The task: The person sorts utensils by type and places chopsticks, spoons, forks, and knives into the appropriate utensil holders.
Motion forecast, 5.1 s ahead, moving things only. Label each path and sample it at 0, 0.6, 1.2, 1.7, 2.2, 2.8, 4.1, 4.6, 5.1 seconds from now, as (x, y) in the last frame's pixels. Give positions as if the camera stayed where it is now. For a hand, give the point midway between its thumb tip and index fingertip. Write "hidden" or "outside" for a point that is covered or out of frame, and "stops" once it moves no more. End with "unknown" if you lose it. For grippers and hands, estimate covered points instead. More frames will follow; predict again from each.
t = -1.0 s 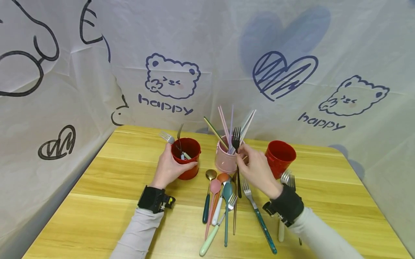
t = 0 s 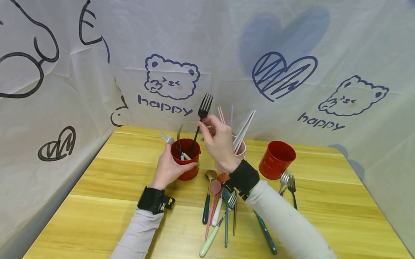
black fork: (199, 124) (183, 137) stops
fork with teal handle: (260, 219) (260, 219) (260, 219) (260, 219) (260, 219) (260, 219) (256, 217) (255, 208) (247, 195)
right hand: (198, 125) (196, 143) (205, 165) (222, 179) (243, 188) (249, 201) (249, 203) (246, 197) (238, 185)

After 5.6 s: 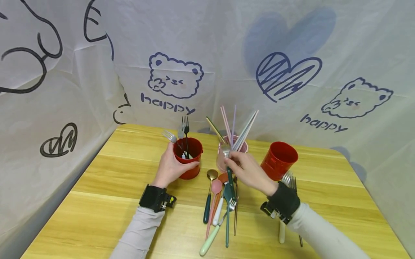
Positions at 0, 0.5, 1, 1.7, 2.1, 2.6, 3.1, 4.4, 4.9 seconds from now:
fork with teal handle: (229, 171) (212, 132) (199, 131) (184, 144) stops
right hand: (223, 162) (210, 130) (199, 127) (203, 146) (210, 158) (220, 173) (225, 196) (222, 209) (223, 205)

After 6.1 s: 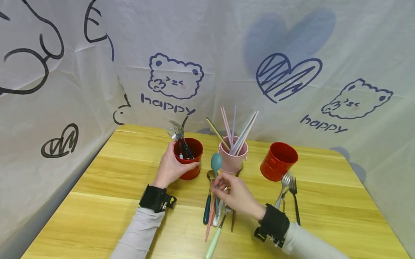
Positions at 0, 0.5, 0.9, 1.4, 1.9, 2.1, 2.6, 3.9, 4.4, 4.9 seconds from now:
teal spoon: (217, 186) (208, 158) (209, 133) (199, 135) (195, 145) stops
right hand: (212, 185) (205, 161) (204, 138) (198, 137) (202, 150) (205, 154) (219, 169) (279, 188) (285, 196) (285, 202)

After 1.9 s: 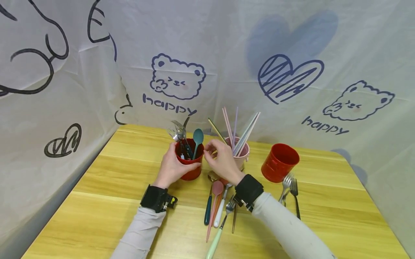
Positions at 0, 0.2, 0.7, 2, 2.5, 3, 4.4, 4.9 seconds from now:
dark slender fork: (298, 210) (298, 210) (298, 210) (298, 210) (298, 210) (298, 217) (301, 193) (287, 177)
right hand: (204, 150) (207, 155) (220, 170) (280, 189) (286, 197) (286, 203) (294, 181) (282, 168)

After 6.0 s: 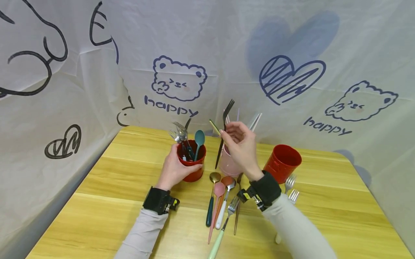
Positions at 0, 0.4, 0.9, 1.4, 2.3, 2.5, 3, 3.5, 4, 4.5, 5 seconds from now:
teal spoon: (198, 147) (198, 147) (198, 147) (198, 147) (196, 145) (197, 141) (201, 141) (210, 138) (248, 126) (295, 123) (300, 138)
dark slender fork: (222, 135) (210, 124) (196, 133) (192, 134) stops
left hand: (192, 153) (192, 153) (192, 154) (192, 153) (192, 154) (192, 154) (192, 154) (191, 153) (192, 153) (189, 162) (186, 179)
right hand: (221, 130) (208, 121) (195, 133) (202, 143) (198, 140) (198, 139) (202, 137) (213, 131) (247, 123) (288, 123) (295, 138)

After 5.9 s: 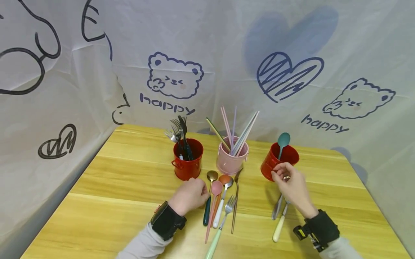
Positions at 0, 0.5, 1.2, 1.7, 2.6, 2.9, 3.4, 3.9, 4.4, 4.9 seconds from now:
gold spoon with dark green handle: (209, 197) (210, 198) (211, 195) (224, 183) (264, 135) (269, 142) (274, 149) stops
red metal bucket: (280, 160) (280, 160) (281, 162) (278, 162) (270, 168) (271, 169) (271, 167) stops
left hand: (205, 192) (210, 193) (213, 189) (226, 180) (262, 139) (266, 145) (254, 156) (225, 169) (214, 186) (214, 199)
right hand: (269, 170) (269, 173) (284, 153) (280, 152) (271, 158) stops

